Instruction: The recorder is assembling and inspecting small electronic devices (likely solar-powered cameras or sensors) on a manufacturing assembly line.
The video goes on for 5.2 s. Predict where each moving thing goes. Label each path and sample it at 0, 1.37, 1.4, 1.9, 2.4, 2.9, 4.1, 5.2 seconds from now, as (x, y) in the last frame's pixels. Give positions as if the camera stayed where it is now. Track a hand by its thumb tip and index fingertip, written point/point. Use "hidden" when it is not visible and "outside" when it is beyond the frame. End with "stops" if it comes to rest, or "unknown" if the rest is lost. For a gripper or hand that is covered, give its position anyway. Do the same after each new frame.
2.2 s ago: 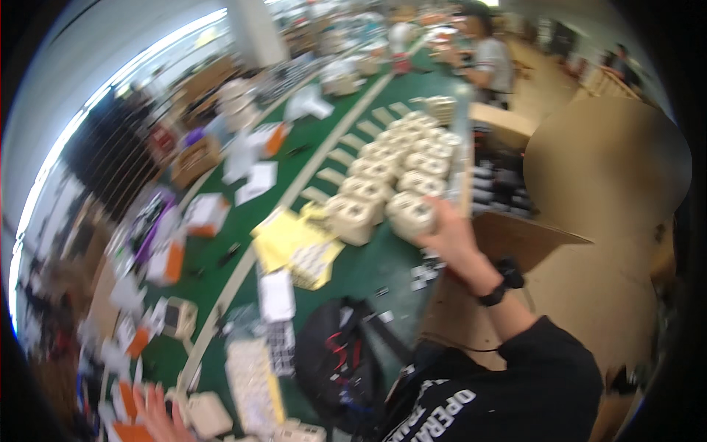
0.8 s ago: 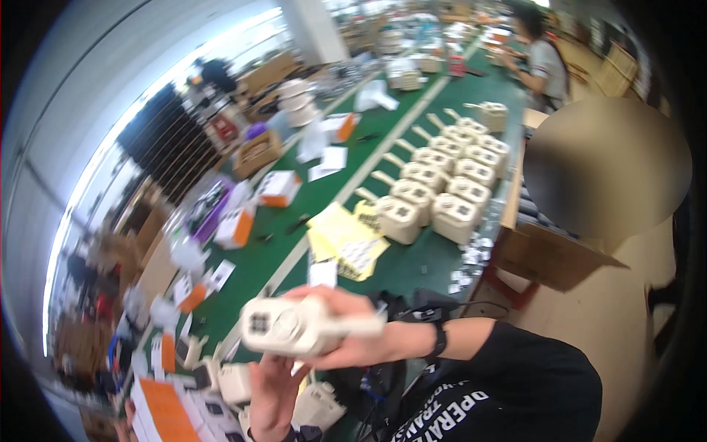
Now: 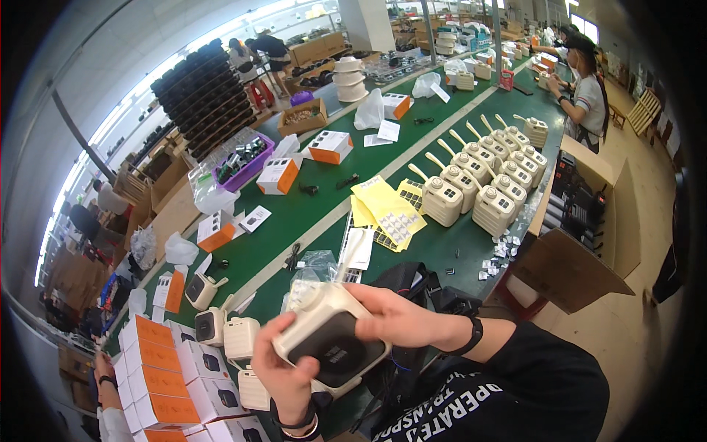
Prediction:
cream portable speaker: (331, 339) (335, 337) (343, 333) (475, 223) (485, 224) stops
cream portable speaker: hidden hidden hidden hidden hidden (278, 242) (324, 333) (315, 312)
left hand: (315, 356)/(287, 320) (318, 362)/(297, 315) (323, 360)/(305, 321) (191, 261)/(186, 258) (364, 164)/(349, 136) (309, 260)/(261, 221) (279, 323)/(288, 308) (302, 345)/(285, 306)
right hand: (351, 323)/(320, 297) (363, 341)/(348, 289) (369, 341)/(352, 293) (474, 246)/(499, 218) (497, 241)/(517, 224) (354, 287)/(361, 227) (338, 286)/(315, 291) (348, 361)/(345, 261)

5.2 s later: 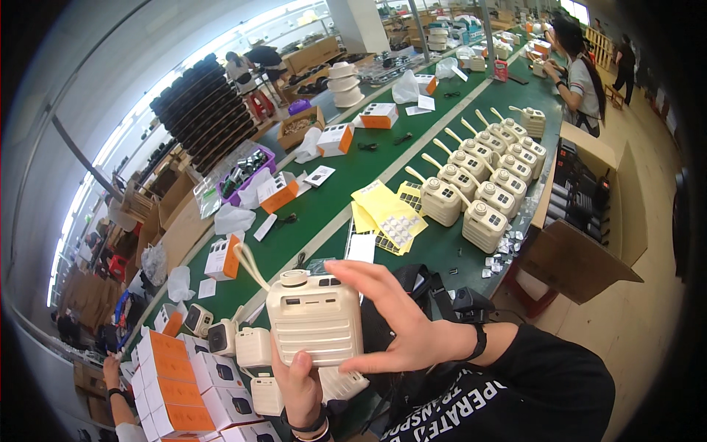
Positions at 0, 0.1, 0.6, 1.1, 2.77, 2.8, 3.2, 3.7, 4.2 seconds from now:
cream portable speaker: (315, 320) (316, 321) (395, 273) (466, 241) stops
cream portable speaker: hidden hidden hidden hidden (303, 338) (300, 344) (253, 332) (260, 351) (246, 311)
left hand: (303, 352)/(289, 315) (299, 357)/(290, 319) (340, 426)/(352, 360) outside (247, 330)/(288, 310) (246, 335)/(288, 314) (261, 368)/(206, 332) (252, 371)/(214, 337) (270, 377)/(227, 327)
right hand: (346, 366)/(335, 272) (345, 351)/(340, 262) (403, 298)/(418, 252) (472, 261)/(489, 223) (315, 341)/(276, 282) (311, 352)/(267, 296) (277, 353)/(257, 265) (285, 369)/(249, 316) (270, 338)/(243, 309)

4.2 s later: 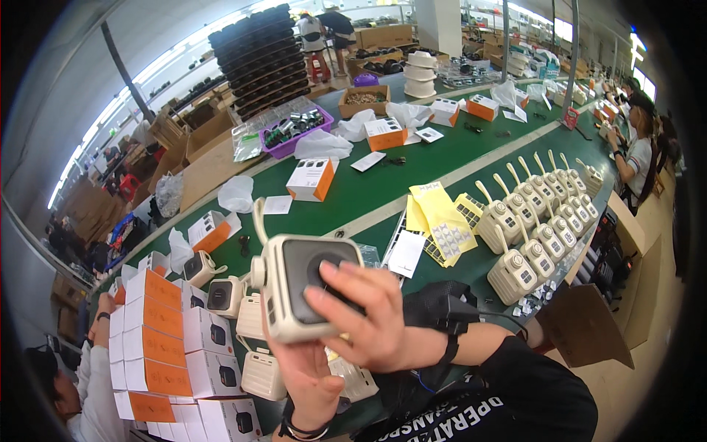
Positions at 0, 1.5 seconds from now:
cream portable speaker: (312, 286) (300, 322)
left hand: (336, 379)/(268, 295) (250, 355)/(266, 308)
right hand: (326, 324)/(317, 286) (337, 334)/(342, 245)

